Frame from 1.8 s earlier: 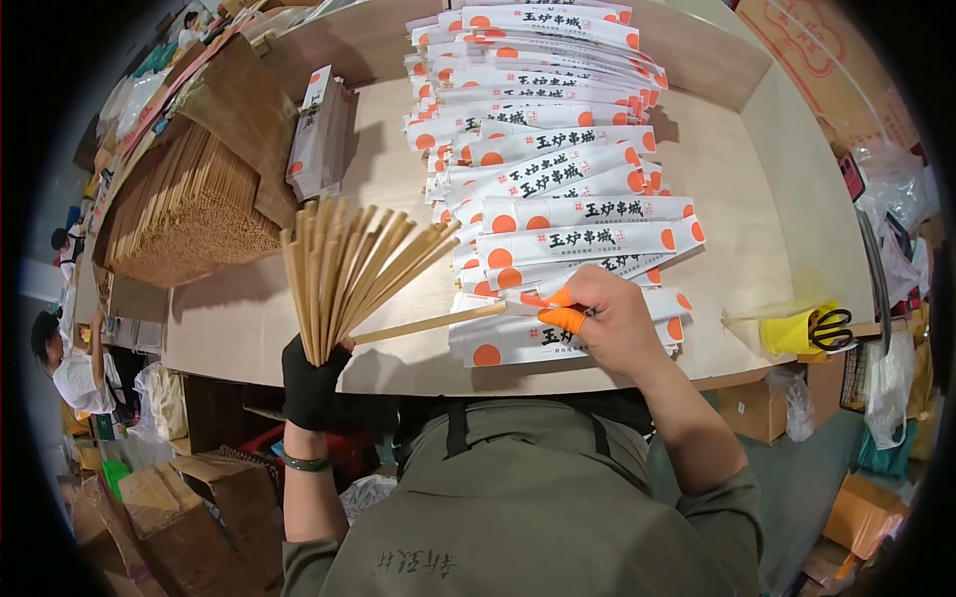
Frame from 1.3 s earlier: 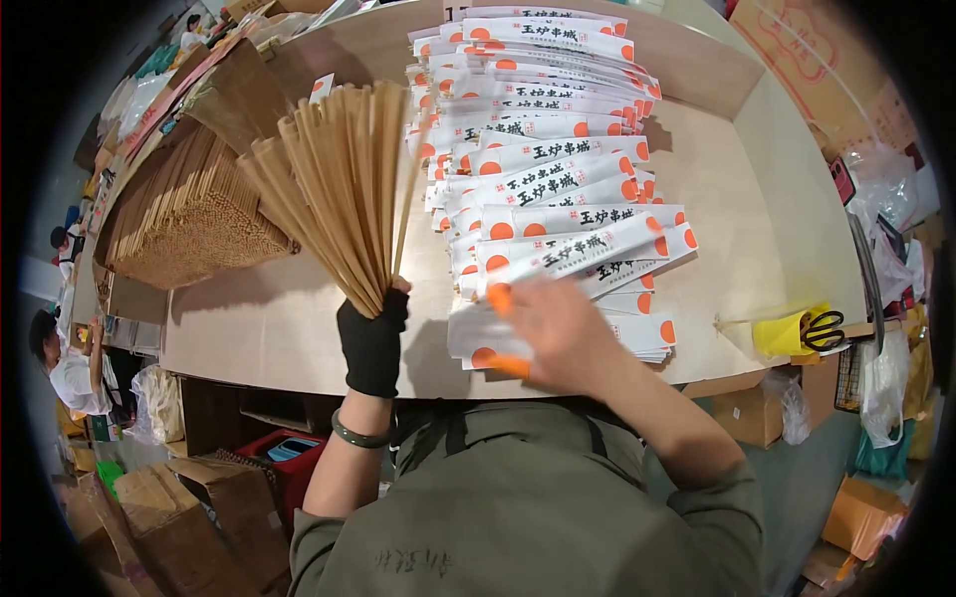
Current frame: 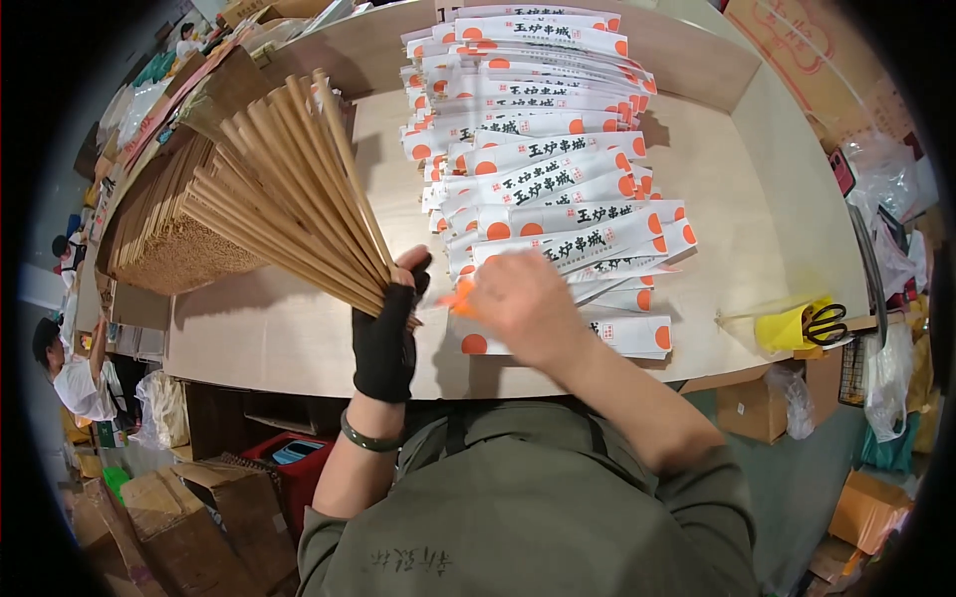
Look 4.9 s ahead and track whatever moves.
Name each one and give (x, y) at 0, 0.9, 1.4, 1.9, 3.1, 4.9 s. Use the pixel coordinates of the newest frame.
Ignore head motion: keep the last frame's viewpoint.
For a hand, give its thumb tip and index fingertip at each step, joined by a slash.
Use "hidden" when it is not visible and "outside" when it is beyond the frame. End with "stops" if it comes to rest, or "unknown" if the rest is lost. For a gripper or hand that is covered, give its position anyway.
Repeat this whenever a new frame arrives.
bunch of bamboo chopsticks: (311, 212) (338, 268) (341, 215) (343, 251) (339, 253) (344, 271)
white and orange paper sleeve: (560, 287) (570, 248) hidden hidden hidden hidden
white and orange paper sleeve: (571, 336) (582, 296) (568, 261) (568, 261) hidden hidden
white and orange paper sleeve: hidden hidden (571, 335) (580, 319) (570, 201) (570, 201)
white and orange paper sleeve: hidden hidden hidden hidden (575, 340) (559, 245)
left hand: (396, 274)/(410, 262) (359, 340)/(355, 338) (385, 289)/(391, 288) (375, 326)/(374, 328) (372, 313)/(375, 318) (368, 332)/(364, 338)
right hand: (479, 322)/(478, 301) (538, 310)/(554, 305) (508, 345)/(502, 317) (526, 328)/(543, 325) (525, 361)/(519, 349) (533, 322)/(550, 321)

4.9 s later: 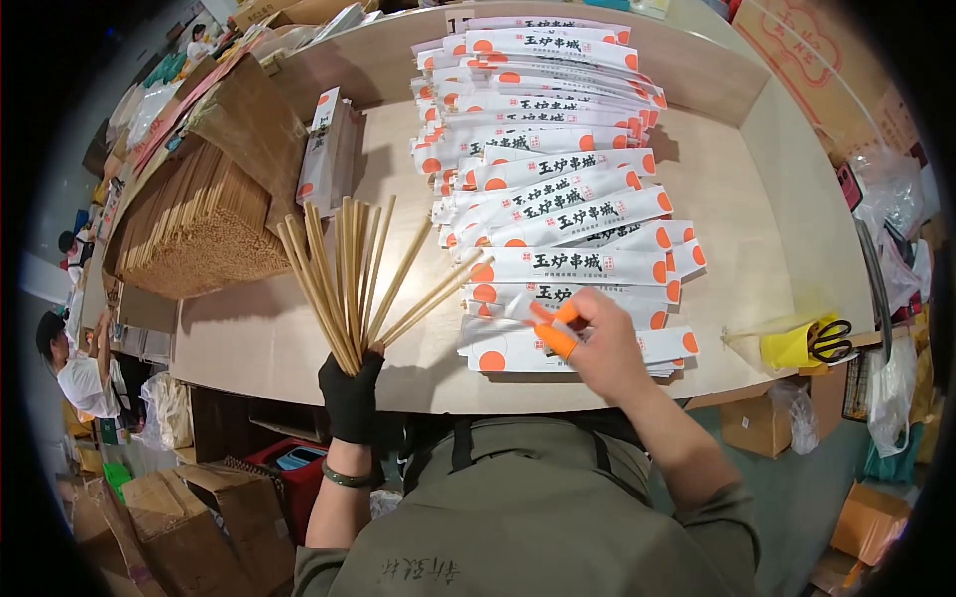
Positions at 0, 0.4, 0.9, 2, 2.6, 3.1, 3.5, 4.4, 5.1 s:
bunch of bamboo chopsticks: (353, 284) (353, 281) (377, 235) (382, 280) (370, 267) (381, 293) (347, 246) (377, 289) (349, 270)
white and orange paper sleeve: (590, 324) (598, 321) (568, 270) (581, 239) hidden hidden hidden hidden hidden
white and orange paper sleeve: hidden hidden hidden (575, 342) (566, 268) (566, 268) (566, 268) hidden hidden
white and orange paper sleeve: hidden hidden hidden hidden (583, 353) (598, 315) (562, 324) (574, 264) hidden
white and orange paper sleeve: hidden hidden hidden hidden hidden hidden (587, 353) (605, 324) (572, 337)
left hand: (375, 345)/(371, 351) (362, 353)/(354, 351) (426, 295)/(432, 298) (405, 356)/(410, 350) (400, 328)/(411, 333) (386, 361)/(383, 361) (415, 305)/(442, 299) (390, 354)/(388, 362) (408, 336)/(418, 330)
right hand: (541, 340)/(558, 339) (552, 332)/(562, 325) (510, 331)/(512, 313) (508, 363)/(509, 346) (531, 375)/(529, 363) (553, 318)/(569, 318) (475, 361)/(471, 344) (552, 331)/(565, 329) (499, 361)/(494, 344)

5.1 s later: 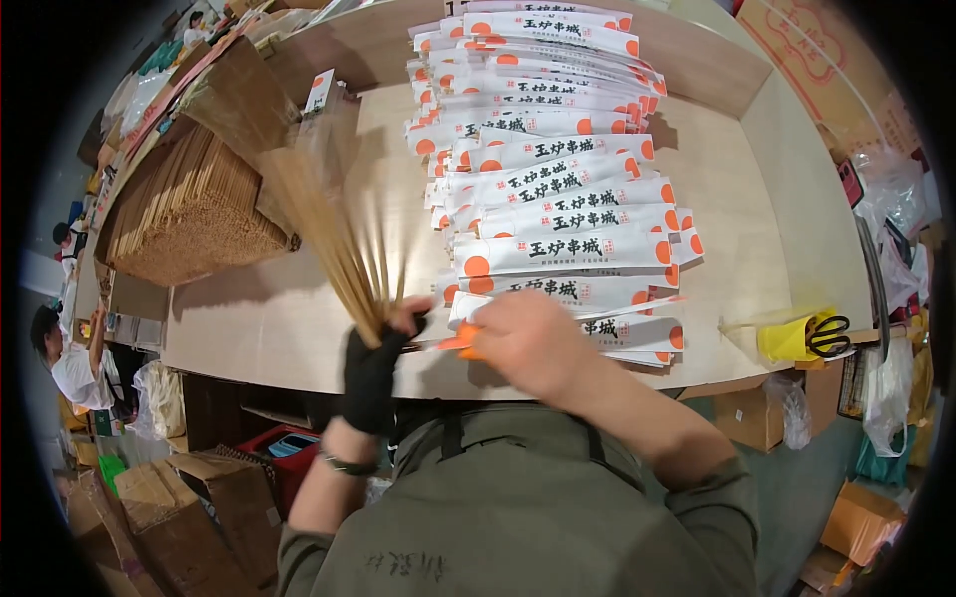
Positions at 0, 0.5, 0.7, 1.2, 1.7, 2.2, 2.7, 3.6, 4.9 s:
bunch of bamboo chopsticks: (341, 251) (375, 253) (369, 263) (369, 292) (354, 224) (361, 272) (347, 240) (353, 263) (343, 249)
white and orange paper sleeve: (568, 321) (561, 250) (561, 250) (561, 250) (561, 250) (561, 250) (561, 250) hidden hidden
white and orange paper sleeve: hidden (586, 333) (589, 331) (599, 312) (575, 188) (575, 188) (575, 188) hidden hidden
white and orange paper sleeve: hidden hidden hidden hidden (579, 334) (602, 310) (549, 305) (581, 148) (581, 148)
white and orange paper sleeve: hidden hidden hidden hidden hidden hidden hidden (582, 343) (556, 307)
left hand: (400, 318)/(410, 312) (395, 311)/(402, 320) (385, 326)/(388, 332) (367, 349)/(363, 349) (379, 291)/(386, 305) (375, 343)/(380, 344) (393, 299)/(417, 281) (379, 316)/(392, 321) (409, 298)/(433, 279)
right hand: (492, 345)/(488, 327) (525, 360)/(523, 348) (524, 350)/(531, 340) (537, 321)/(553, 319) (522, 350)/(517, 333) (539, 313)/(556, 313) (468, 332)/(457, 313) (536, 364)/(536, 354) (475, 331)/(473, 311)

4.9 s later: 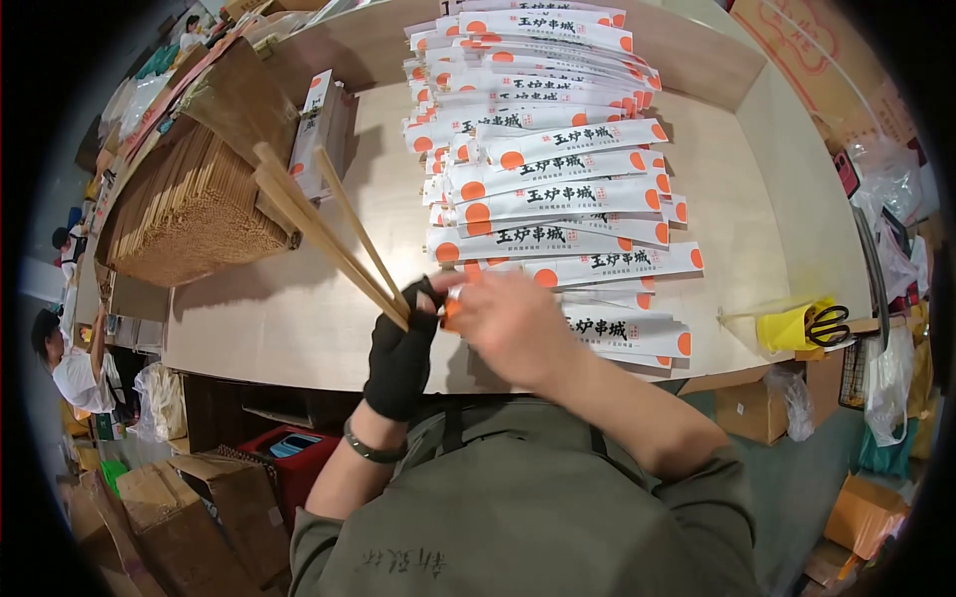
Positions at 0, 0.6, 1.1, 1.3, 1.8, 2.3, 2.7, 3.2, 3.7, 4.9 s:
bunch of bamboo chopsticks: (341, 246) (362, 279) (374, 302) (323, 253) (359, 251) (349, 251) (437, 284) (444, 315) hidden hidden
white and orange paper sleeve: (553, 298) (563, 256) (563, 256) (563, 256) hidden hidden hidden hidden hidden hidden
white and orange paper sleeve: (590, 330) (592, 323) (598, 302) (556, 313) (563, 260) (563, 260) (563, 260) (563, 260) (563, 260) hidden
white and orange paper sleeve: hidden hidden hidden hidden (586, 332) (584, 333) (596, 306) (603, 295) (538, 299) hidden
left hand: (407, 293)/(430, 274) (381, 327)/(393, 324) (371, 367)/(375, 362) (402, 312)/(420, 291) (377, 297)/(394, 298) (365, 297)/(365, 305) (395, 347)/(400, 342) (390, 366)/(388, 361) (365, 279)/(400, 238) (135, 224)/(145, 222)
right hand: (473, 324)/(470, 304) (529, 338)/(537, 331) (540, 317)/(548, 307) (485, 342)/(482, 328) (537, 352)/(529, 338) (529, 350)/(534, 346) (539, 312)/(556, 310) (550, 292)/(565, 292) (453, 325)/(457, 312) (419, 293)/(394, 267)

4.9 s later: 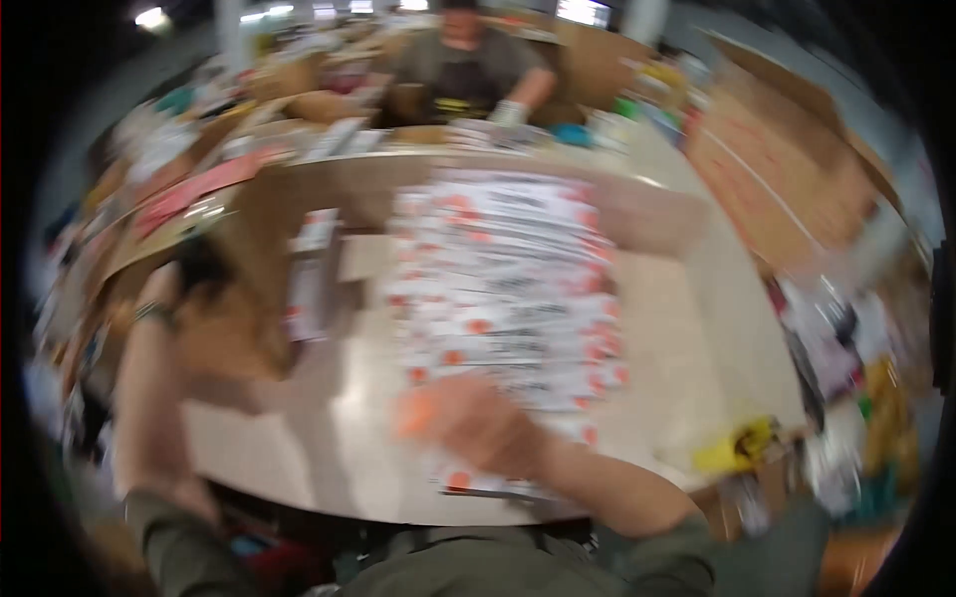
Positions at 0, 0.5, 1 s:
bundle of bamboo chopsticks: hidden (211, 304) (368, 431)
left hand: (178, 262)/(186, 264) (200, 338)/(220, 335) (349, 401)/(336, 363)

